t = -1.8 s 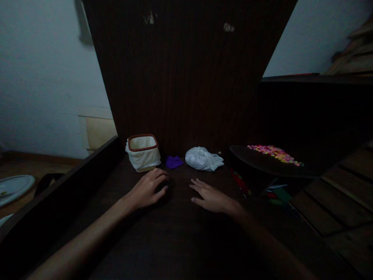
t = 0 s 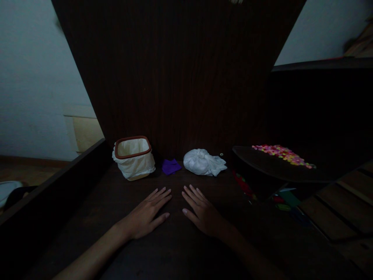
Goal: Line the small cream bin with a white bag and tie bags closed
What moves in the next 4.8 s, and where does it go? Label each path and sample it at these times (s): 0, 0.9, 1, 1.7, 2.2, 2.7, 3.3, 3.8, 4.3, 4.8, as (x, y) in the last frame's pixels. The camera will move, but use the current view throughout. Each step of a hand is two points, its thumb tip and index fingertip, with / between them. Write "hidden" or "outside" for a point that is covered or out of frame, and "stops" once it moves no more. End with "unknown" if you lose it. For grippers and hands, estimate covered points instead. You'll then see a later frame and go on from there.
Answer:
small cream bin: (135, 159) (135, 159) (135, 159) (135, 159) (135, 159) (135, 159) (134, 161) (159, 185) (171, 201) (170, 203)
brown bin rim ring: (133, 147) (133, 147) (133, 147) (133, 147) (133, 147) (133, 147) (132, 149) (155, 172) (170, 188) (170, 188)
thin white liner bag: (135, 162) (135, 162) (135, 162) (135, 162) (135, 162) (135, 162) (138, 164) (163, 193) (175, 211) (173, 212)
right hand: (185, 210)/(180, 193) (185, 211)/(180, 193) (185, 210)/(180, 194) (184, 211)/(180, 193) (185, 211)/(181, 194) (184, 211)/(180, 194) (183, 211)/(180, 194) (190, 198)/(186, 184) (191, 210)/(187, 161) (179, 218)/(178, 161)

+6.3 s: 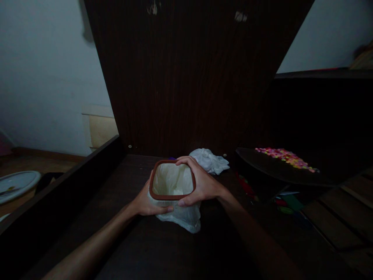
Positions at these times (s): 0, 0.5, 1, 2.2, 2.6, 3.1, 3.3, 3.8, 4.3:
brown bin rim ring: (173, 180) (200, 161) (223, 200) (217, 203) stops
thin white liner bag: hidden hidden (174, 201) (171, 202) (171, 199) (175, 194) (177, 187) (165, 151) (177, 138)
right hand: (179, 207)/(177, 165) (205, 190)/(203, 148) (231, 226)/(222, 186) (197, 198)/(193, 183) (200, 194)/(198, 175) (198, 180)/(194, 178) (189, 165)/(184, 164) (182, 145)/(183, 131) (184, 138)/(186, 131)

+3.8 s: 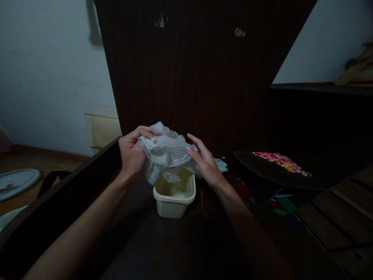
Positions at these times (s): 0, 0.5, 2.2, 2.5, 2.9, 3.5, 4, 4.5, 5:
thin white liner bag: (169, 154) (180, 140) (190, 143) (159, 138) (149, 155) (143, 154) stops
white bag with contents: (220, 166) (220, 166) (220, 166) (220, 166) (220, 166) (203, 162) (202, 162) (215, 147) (185, 150)
left hand: (153, 139)/(155, 143) (176, 142)/(176, 141) (191, 151)/(197, 137) (157, 136)/(160, 135) (149, 155)/(147, 155) (151, 156)/(149, 159) (134, 147)/(133, 145) (146, 158)/(142, 152) (151, 152)/(153, 147)
right hand: (185, 148)/(185, 136) (186, 142)/(188, 136) (190, 138)/(188, 141) (194, 138)/(187, 136) (204, 147)/(201, 148) (210, 159)/(208, 156) (206, 158)/(206, 157) (226, 136)/(228, 137) (209, 133)/(214, 131)

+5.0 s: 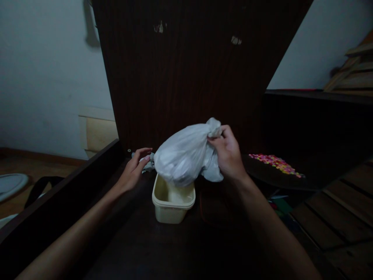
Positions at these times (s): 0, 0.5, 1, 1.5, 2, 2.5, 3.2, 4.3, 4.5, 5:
small cream bin: (173, 198) (173, 198) (180, 196) stops
white bag with contents: (185, 155) (179, 176) (183, 180) (184, 179) (178, 175) (179, 173) stops
left hand: (149, 156)/(152, 151) (166, 182)/(171, 163) (174, 212)/(179, 167) (189, 185)/(185, 168) (179, 166)/(181, 169) (179, 157)/(180, 154) (181, 162)/(182, 152) (179, 159)/(176, 153) stops
right hand: (209, 137)/(213, 136) (196, 158)/(193, 149) (195, 161)/(189, 158) (193, 161)/(189, 161) (191, 162)/(190, 164) (182, 168)/(183, 170) (185, 165)/(184, 170) (180, 168)/(183, 170) (184, 169)/(184, 170) (183, 175)/(186, 170)

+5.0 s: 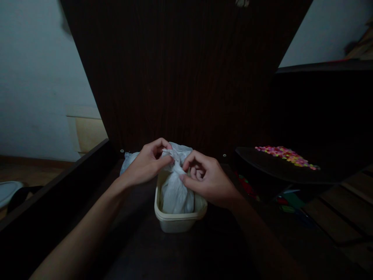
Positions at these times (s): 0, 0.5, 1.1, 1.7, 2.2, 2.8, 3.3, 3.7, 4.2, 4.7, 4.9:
white bag with contents: (177, 184) (178, 186) (177, 185) (178, 184) (176, 184) (177, 183) (174, 184) (178, 181) (191, 158) (177, 161) (174, 163)
left hand: (176, 159)/(173, 153) (179, 160)/(177, 154) (180, 161)/(178, 153) (172, 153)/(178, 151) (176, 155)/(177, 148) (176, 155)/(174, 147) (178, 160)/(177, 143) (172, 154)/(170, 138) (171, 157)/(173, 135) (182, 145)/(180, 138) (180, 143)/(171, 124)
right hand: (182, 180)/(185, 173) (179, 177)/(183, 174) (182, 173)/(184, 173) (190, 171)/(188, 174) (184, 169)/(182, 171) (190, 175)/(191, 179) (179, 176)/(182, 172) (190, 167)/(195, 171) (227, 135)/(224, 136) (182, 145)/(181, 140) (192, 152)/(185, 149)

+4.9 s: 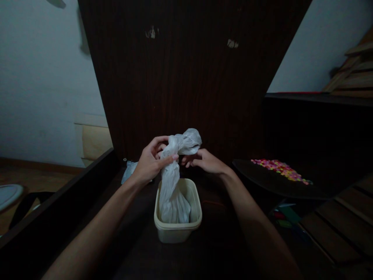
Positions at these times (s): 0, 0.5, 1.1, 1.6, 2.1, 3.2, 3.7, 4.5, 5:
white bag with contents: (174, 176) (175, 163) (175, 170) (175, 194) (176, 199) (176, 226) (176, 214) (175, 208) (174, 213)
left hand: (180, 159)/(172, 140) (171, 151)/(166, 119) (144, 161)/(145, 142) (128, 205)/(146, 181) (165, 181)/(177, 151) (142, 224)/(149, 197) (153, 193)/(151, 183) (151, 217)/(154, 214) (148, 220)/(154, 205)
right hand: (190, 166)/(184, 162) (192, 141)/(194, 139) (213, 150)/(210, 142) (216, 176)/(212, 171) (197, 189)/(195, 180) (196, 222)/(202, 227) (202, 182)/(203, 184) (196, 192)/(193, 192) (209, 198)/(205, 211)

